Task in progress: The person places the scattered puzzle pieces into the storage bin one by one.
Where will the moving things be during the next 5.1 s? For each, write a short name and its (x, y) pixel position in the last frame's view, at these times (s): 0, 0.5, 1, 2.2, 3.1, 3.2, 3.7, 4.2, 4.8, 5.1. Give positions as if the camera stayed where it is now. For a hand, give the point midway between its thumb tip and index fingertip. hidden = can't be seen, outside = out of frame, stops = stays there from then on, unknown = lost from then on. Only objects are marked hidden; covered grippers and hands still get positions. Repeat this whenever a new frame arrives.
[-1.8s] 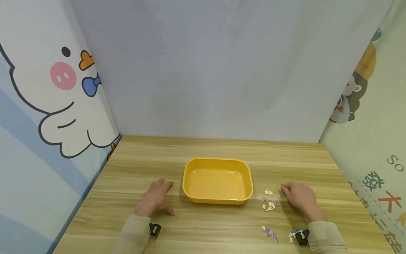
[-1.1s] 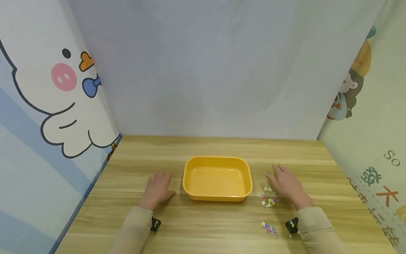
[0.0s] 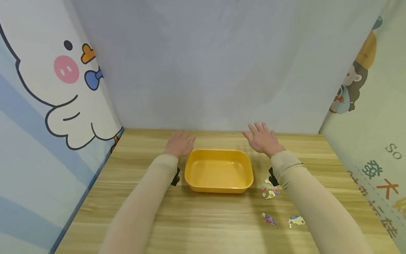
left hand: (191, 133) (195, 132) (193, 136) (185, 151) (187, 161) stops
right hand: (242, 128) (241, 128) (248, 133) (258, 167) (263, 176) stops

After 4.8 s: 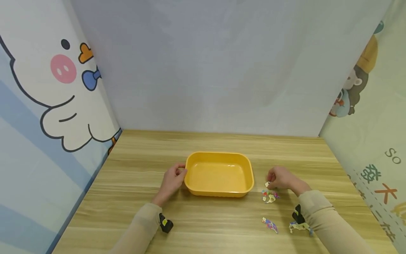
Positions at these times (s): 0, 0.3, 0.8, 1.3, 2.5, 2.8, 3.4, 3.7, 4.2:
small cream puzzle piece: (268, 184) (267, 184) (266, 183) (261, 174) (241, 159) (236, 159) (218, 163) (214, 165) (205, 166)
right hand: (262, 181) (261, 181) (260, 178) (256, 169) (238, 155) (233, 156) (215, 160) (211, 160) (203, 162)

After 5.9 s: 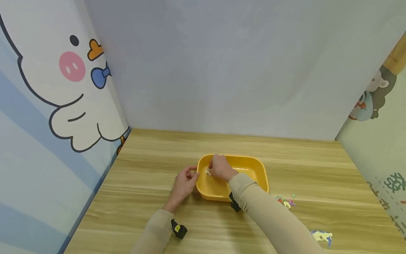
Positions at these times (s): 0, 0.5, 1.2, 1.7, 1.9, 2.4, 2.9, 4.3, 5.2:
right hand: (207, 168) (208, 168) (210, 166) (217, 161) (222, 159) (234, 155) (258, 156) (288, 191) (287, 192)

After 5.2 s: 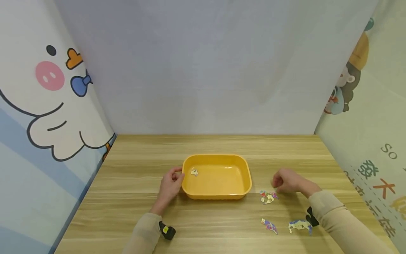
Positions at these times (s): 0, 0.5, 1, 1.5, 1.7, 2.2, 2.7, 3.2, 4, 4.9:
tiny green puzzle piece: (276, 189) (276, 189) (274, 179) (266, 165) (260, 161) (237, 158) (222, 160) (213, 162) (203, 170) (200, 172)
right hand: (269, 186) (270, 185) (268, 176) (259, 162) (254, 158) (232, 156) (219, 157) (210, 160) (199, 168) (197, 169)

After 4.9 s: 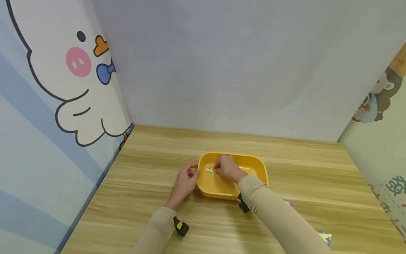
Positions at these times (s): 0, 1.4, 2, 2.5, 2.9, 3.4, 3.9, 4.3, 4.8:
right hand: (212, 167) (216, 168) (224, 159) (251, 152) (267, 163) (275, 179) (283, 193) stops

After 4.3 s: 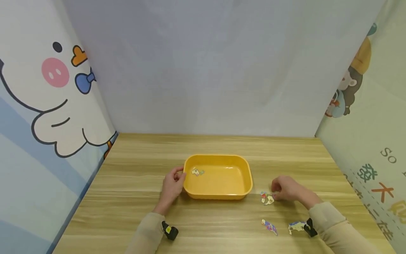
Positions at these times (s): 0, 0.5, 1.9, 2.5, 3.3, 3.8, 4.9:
tiny purple puzzle piece: (274, 195) (274, 196) (269, 189) (260, 174) (237, 161) (224, 163) (210, 172)
right hand: (267, 191) (267, 191) (262, 184) (251, 170) (231, 159) (219, 160) (206, 168)

